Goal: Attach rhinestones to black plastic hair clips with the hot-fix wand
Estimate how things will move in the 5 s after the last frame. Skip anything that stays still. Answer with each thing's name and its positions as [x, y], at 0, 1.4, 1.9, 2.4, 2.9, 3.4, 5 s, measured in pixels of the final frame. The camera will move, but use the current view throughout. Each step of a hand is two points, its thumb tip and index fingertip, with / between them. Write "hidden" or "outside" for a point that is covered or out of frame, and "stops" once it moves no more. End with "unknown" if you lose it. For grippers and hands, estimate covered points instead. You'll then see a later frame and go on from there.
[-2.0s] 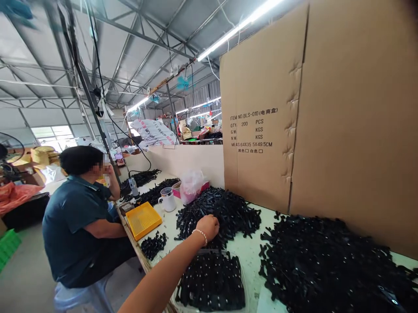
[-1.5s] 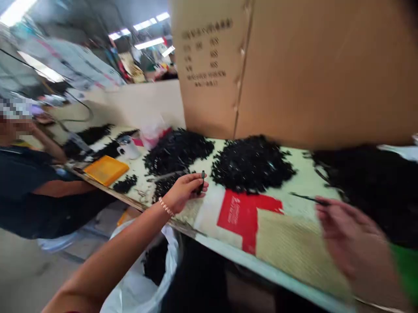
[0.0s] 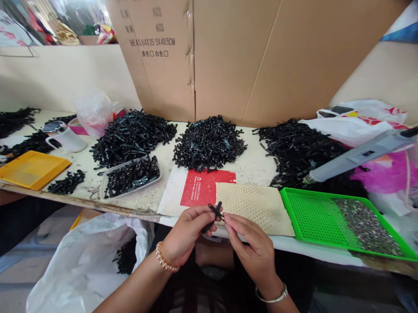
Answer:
black plastic clip piece: [213, 218] [200, 215] [208, 229] [211, 231] [214, 230] [214, 240] [217, 232]
left hand: [219, 215]/[219, 218] [198, 208]/[208, 214] [212, 224]/[214, 233] [214, 226]/[218, 232] [217, 226]/[219, 236] [217, 228]/[220, 236] [221, 222]/[222, 230]

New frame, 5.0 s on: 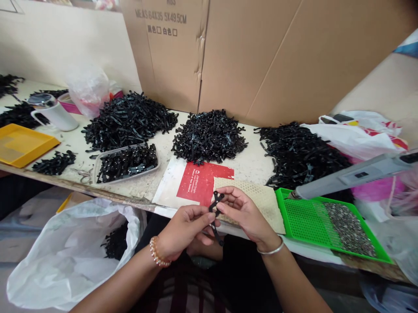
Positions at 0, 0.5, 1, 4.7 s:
black plastic clip piece: [214, 224] [198, 197] [201, 199] hidden
black plastic clip arm: [217, 200] [213, 201] [212, 208] hidden
white mug with silver lid: [54, 112] [54, 112] [54, 112] outside
left hand: [220, 215]/[218, 223] [206, 198]/[203, 196] [212, 207]/[206, 207] unknown
right hand: [218, 205]/[216, 192] [213, 207]/[216, 201] [215, 214]/[217, 207] unknown

